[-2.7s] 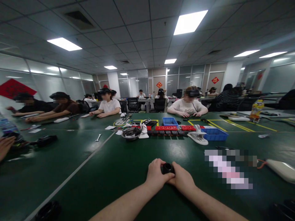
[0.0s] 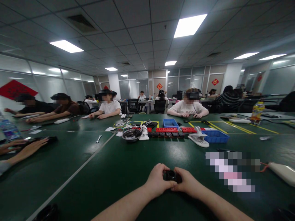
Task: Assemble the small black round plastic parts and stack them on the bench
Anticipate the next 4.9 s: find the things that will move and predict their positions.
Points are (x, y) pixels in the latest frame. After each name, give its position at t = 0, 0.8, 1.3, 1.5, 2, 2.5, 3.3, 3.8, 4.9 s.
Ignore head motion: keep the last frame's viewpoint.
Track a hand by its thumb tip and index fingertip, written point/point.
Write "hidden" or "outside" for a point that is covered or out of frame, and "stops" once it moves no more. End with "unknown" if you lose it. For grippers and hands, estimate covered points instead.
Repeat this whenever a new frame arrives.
left hand: (175, 186)/(169, 173) (174, 190)/(171, 175) (175, 190)/(172, 176) (176, 190)/(174, 176) (177, 191)/(175, 176) (178, 193)/(174, 176) (174, 182)/(170, 171) (177, 193)/(175, 177) (177, 191)/(174, 177)
right hand: (173, 190)/(176, 180) (178, 194)/(169, 179) (178, 193)/(171, 182) (178, 193)/(171, 182) (178, 193)/(171, 181) (177, 195)/(173, 181) (172, 188)/(170, 170) (180, 197)/(171, 181) (180, 197)/(172, 182)

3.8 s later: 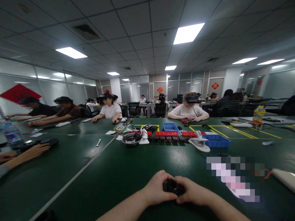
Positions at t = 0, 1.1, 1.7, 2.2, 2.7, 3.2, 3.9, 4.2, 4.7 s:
small black plastic part with round ring: (172, 186) (173, 186) (170, 181) (170, 180) (171, 180) (171, 179) (171, 179) (172, 180) (169, 177)
left hand: (177, 200)/(174, 183) (176, 198)/(174, 183) (176, 191)/(169, 178) (174, 188)/(170, 177) (175, 188)/(172, 176) (175, 188)/(172, 176) (176, 187)/(171, 176) (175, 187)/(169, 176) (173, 185)/(168, 174)
right hand: (180, 204)/(171, 188) (180, 204)/(172, 188) (171, 194)/(174, 185) (172, 194)/(169, 175) (174, 191)/(170, 182) (173, 190)/(171, 183) (172, 190)/(172, 183) (172, 190)/(176, 184) (169, 188)/(171, 177)

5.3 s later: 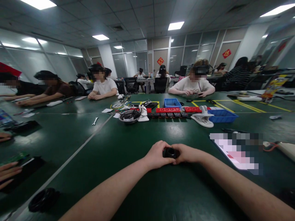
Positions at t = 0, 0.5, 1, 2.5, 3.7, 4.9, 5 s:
right hand: (175, 165)/(168, 155) (174, 163)/(170, 154) (174, 163)/(169, 154) (172, 161)/(167, 147) (172, 161)/(170, 153) stops

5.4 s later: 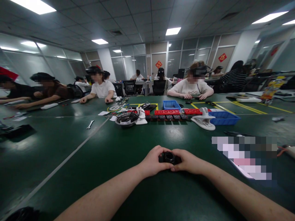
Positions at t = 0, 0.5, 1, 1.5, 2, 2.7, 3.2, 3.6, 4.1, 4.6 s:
right hand: (172, 170)/(167, 160) (172, 171)/(167, 160) (171, 171)/(171, 161) (168, 163)/(171, 159) (172, 172)/(166, 155) (174, 170)/(170, 164) (173, 170)/(169, 162) (173, 170)/(168, 162) (172, 172)/(170, 161) (167, 162)/(170, 159)

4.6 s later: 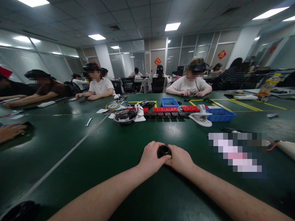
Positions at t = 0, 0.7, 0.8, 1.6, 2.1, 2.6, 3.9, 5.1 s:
left hand: (169, 157)/(165, 148) (168, 164)/(170, 151) (169, 164)/(170, 152) (169, 164)/(170, 151) (170, 164)/(169, 152) (169, 157)/(165, 148) (169, 164)/(169, 152) (170, 159)/(166, 149)
right hand: (164, 157)/(168, 154) (171, 168)/(165, 157) (171, 168)/(166, 159) (171, 168)/(165, 158) (170, 168)/(166, 158) (165, 158)/(169, 155) (171, 168)/(166, 159) (165, 160)/(169, 155)

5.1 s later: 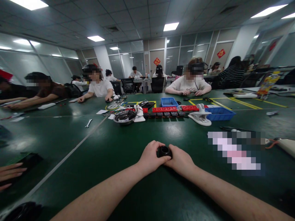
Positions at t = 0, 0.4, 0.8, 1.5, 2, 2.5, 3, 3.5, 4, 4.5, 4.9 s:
left hand: (169, 158)/(165, 149) (167, 158)/(165, 149) (169, 164)/(168, 152) (170, 164)/(168, 152) (169, 164)/(168, 152) (168, 159)/(165, 149) (168, 156)/(164, 146) (169, 164)/(169, 151) stops
right hand: (164, 159)/(168, 155) (165, 164)/(166, 153) (170, 166)/(164, 157) (170, 166)/(166, 158) (170, 166)/(168, 159) (164, 163)/(169, 155) (163, 159)/(167, 153) (170, 167)/(164, 158) stops

